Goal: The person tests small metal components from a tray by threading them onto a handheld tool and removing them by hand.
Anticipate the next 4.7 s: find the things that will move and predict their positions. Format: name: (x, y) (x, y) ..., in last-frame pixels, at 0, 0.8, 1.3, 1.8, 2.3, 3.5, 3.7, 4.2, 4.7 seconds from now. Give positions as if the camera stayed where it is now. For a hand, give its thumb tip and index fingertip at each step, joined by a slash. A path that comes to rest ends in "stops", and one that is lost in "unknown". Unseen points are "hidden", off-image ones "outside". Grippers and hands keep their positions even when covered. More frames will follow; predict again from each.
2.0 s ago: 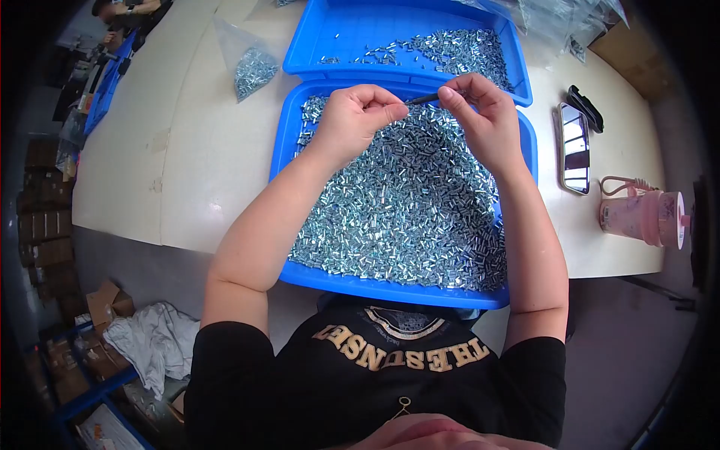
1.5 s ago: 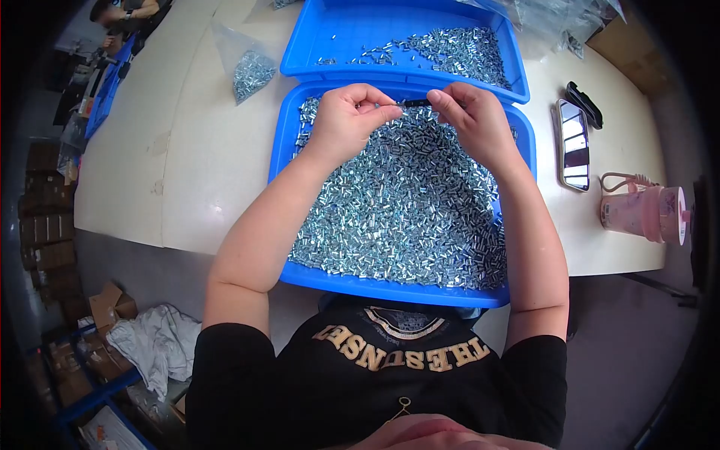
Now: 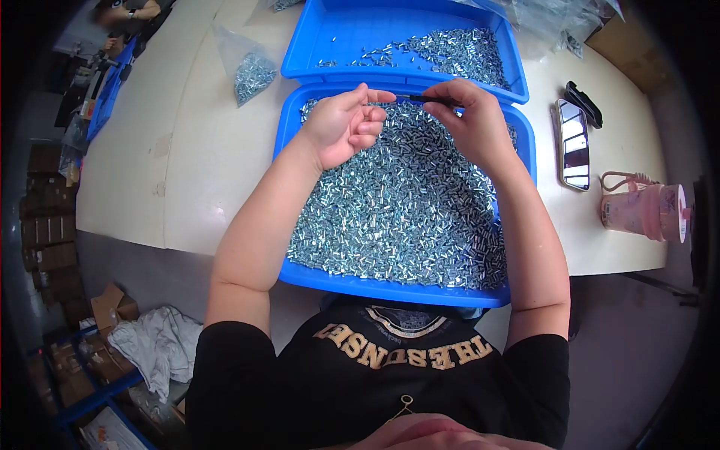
black handheld thread gauge tool: (432, 100) (389, 126) (418, 90) (415, 104) (422, 104) (421, 110) (412, 111) (424, 109) (417, 112)
small silver threaded sleeve: hidden hidden hidden (390, 96) (394, 103) (401, 110) (401, 110) (395, 105) (402, 111)
left hand: (364, 85)/(391, 100) (355, 82)/(387, 84) (377, 93)/(403, 96) (385, 96)/(393, 95) (391, 99)/(385, 106) (398, 109)/(395, 108) (399, 110)/(396, 109) (393, 101)/(396, 108) (398, 113)/(396, 114)
right hand: (430, 104)/(430, 95) (398, 130)/(391, 118) (423, 100)/(425, 94) (419, 109)/(422, 104) (423, 113)/(424, 102) (413, 110)/(418, 113) (412, 116)/(420, 118) (415, 114)/(422, 111) (419, 111)/(423, 120)

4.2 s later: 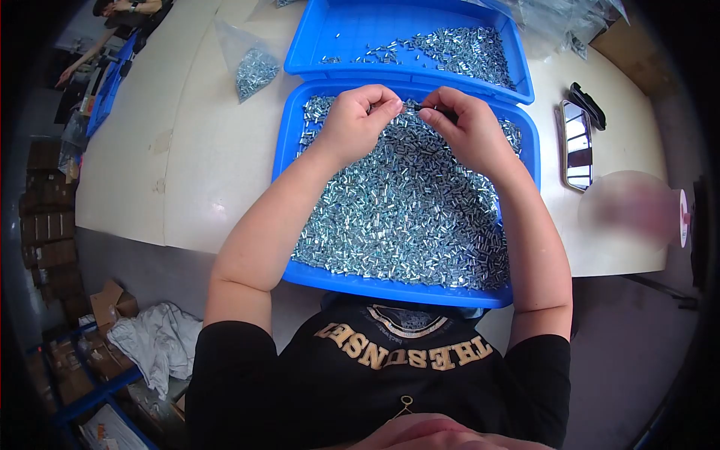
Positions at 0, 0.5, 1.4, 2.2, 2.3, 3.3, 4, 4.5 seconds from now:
left hand: (401, 100)/(403, 107) (406, 113)/(403, 113) (406, 114)/(401, 117) (396, 93)/(402, 108) (399, 96)/(405, 107) (400, 99)/(396, 96) (401, 99)/(397, 98) (405, 105)/(402, 104)
right hand: (422, 114)/(429, 111) (426, 111)/(430, 120) (424, 121)/(431, 114) (434, 95)/(436, 92) (436, 91)/(441, 100) (427, 99)/(425, 107) (428, 92)/(424, 106) (418, 117)/(426, 122)

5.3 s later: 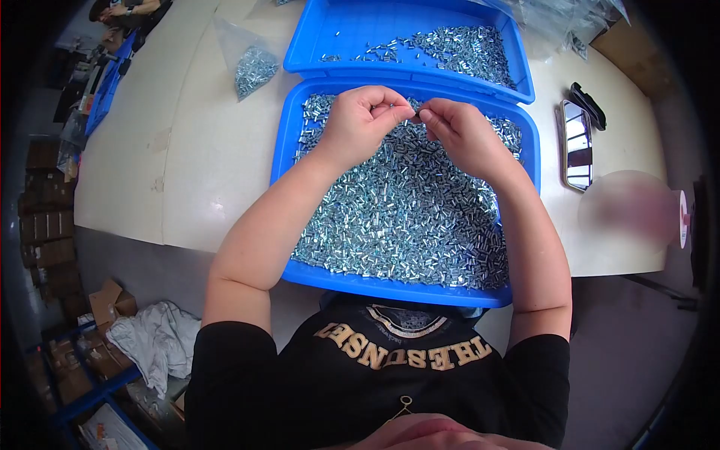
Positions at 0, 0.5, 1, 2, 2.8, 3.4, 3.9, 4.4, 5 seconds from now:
black handheld thread gauge tool: (420, 114) (433, 112) (433, 110) (435, 109) (436, 109) (435, 110) (432, 118) stops
left hand: (409, 113)/(405, 110) (408, 103)/(402, 108) (408, 112)/(398, 112) (407, 104)/(401, 114) (394, 96)/(405, 103) (401, 111)/(406, 110) (405, 119)/(407, 116) (404, 120)/(405, 114) (411, 108)/(408, 114)
right hand: (421, 116)/(424, 121) (422, 119)/(426, 109) (424, 120)/(428, 108) (428, 120)/(431, 107) (427, 116)/(432, 105) (429, 118)/(432, 107) (427, 122)/(430, 114) (421, 113)/(429, 114) (421, 118)/(429, 120)

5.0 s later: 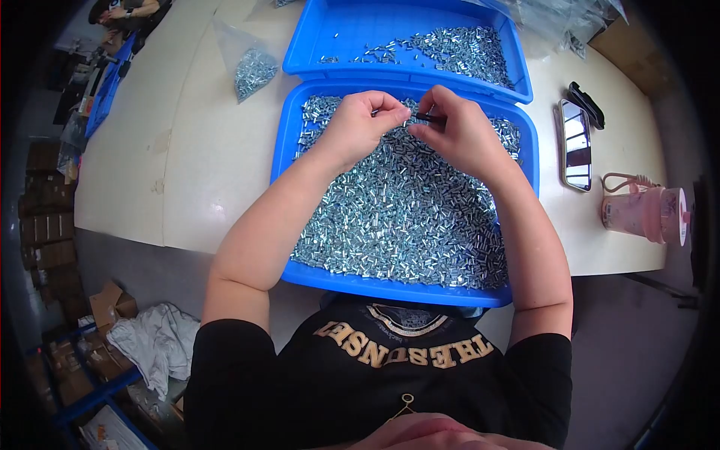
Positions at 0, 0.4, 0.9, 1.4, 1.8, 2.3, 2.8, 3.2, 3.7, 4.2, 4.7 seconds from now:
right hand: (419, 119)/(428, 121) (420, 110)/(426, 108) (420, 117)/(427, 116) (419, 117)/(426, 113) (419, 121)/(425, 119) (426, 115)/(426, 116) (428, 120)/(427, 107) stops

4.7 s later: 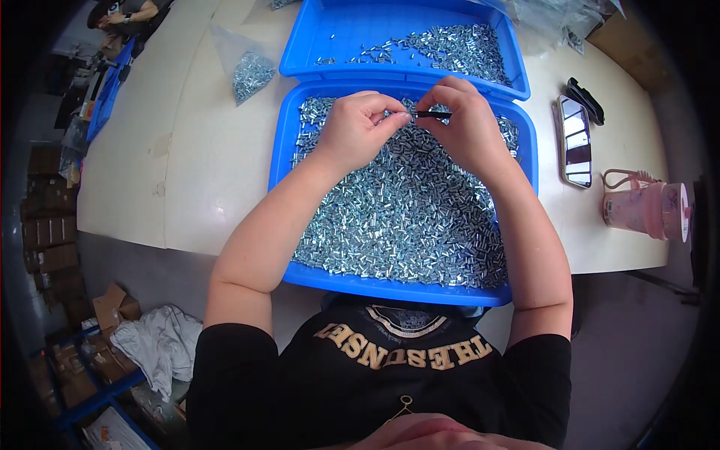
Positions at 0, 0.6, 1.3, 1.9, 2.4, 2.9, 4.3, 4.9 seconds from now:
black handheld thread gauge tool: (433, 115) (423, 90) (420, 100) (430, 88) (423, 93) (422, 97) (415, 104) (408, 101)
small silver threaded sleeve: (409, 115) (399, 97) (402, 103) hidden hidden hidden hidden hidden
left hand: (405, 117)/(399, 113) (401, 107)/(397, 98) (400, 114)/(395, 107) (398, 104)/(396, 106) (382, 94)/(391, 96) (380, 90)/(383, 96) (392, 103)/(382, 96) (382, 86)/(382, 91)
right hand: (422, 118)/(426, 109) (435, 84)/(432, 80) (429, 85)/(434, 98) (435, 87)/(437, 89) (425, 95)/(429, 91) (417, 101)/(425, 96) (417, 98)/(427, 113) (416, 97)/(421, 121)

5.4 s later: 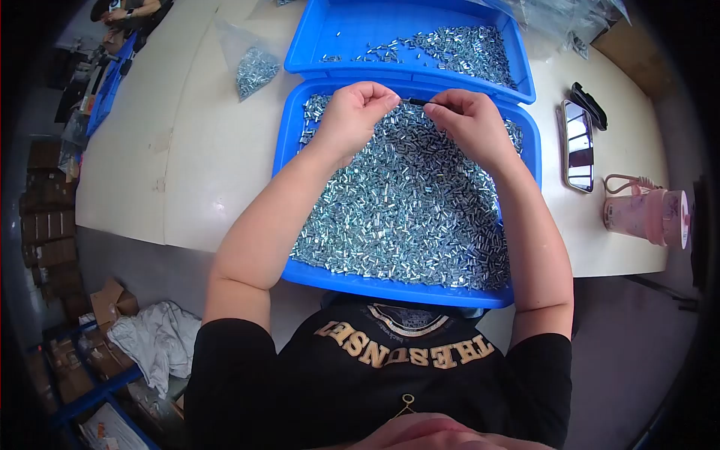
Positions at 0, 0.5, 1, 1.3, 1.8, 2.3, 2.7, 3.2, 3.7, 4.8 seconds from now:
black handheld thread gauge tool: (422, 102) (440, 104) (431, 92) (424, 97) (425, 99) (426, 98) (425, 108) (431, 114) stops
small silver threaded sleeve: hidden hidden (399, 94) (402, 97) (402, 93) (407, 96) (407, 100) (414, 110) (411, 113) (409, 115)
left hand: (398, 96)/(398, 102) (403, 97)/(404, 112) (392, 89)/(399, 104) (397, 95)/(398, 96) (398, 94)/(397, 94) (404, 99)/(402, 99) (405, 101)/(402, 101) (409, 112)/(406, 110) (404, 111)/(402, 112) (404, 116)/(400, 118)
right hand: (428, 103)/(429, 112) (431, 105)/(439, 101) (436, 89)/(437, 88) (428, 91)/(434, 105) (433, 92)/(435, 113) (436, 88)/(433, 114) (430, 103)/(432, 120) (422, 121)/(425, 111) (424, 120)/(424, 110) (429, 121)/(428, 110)

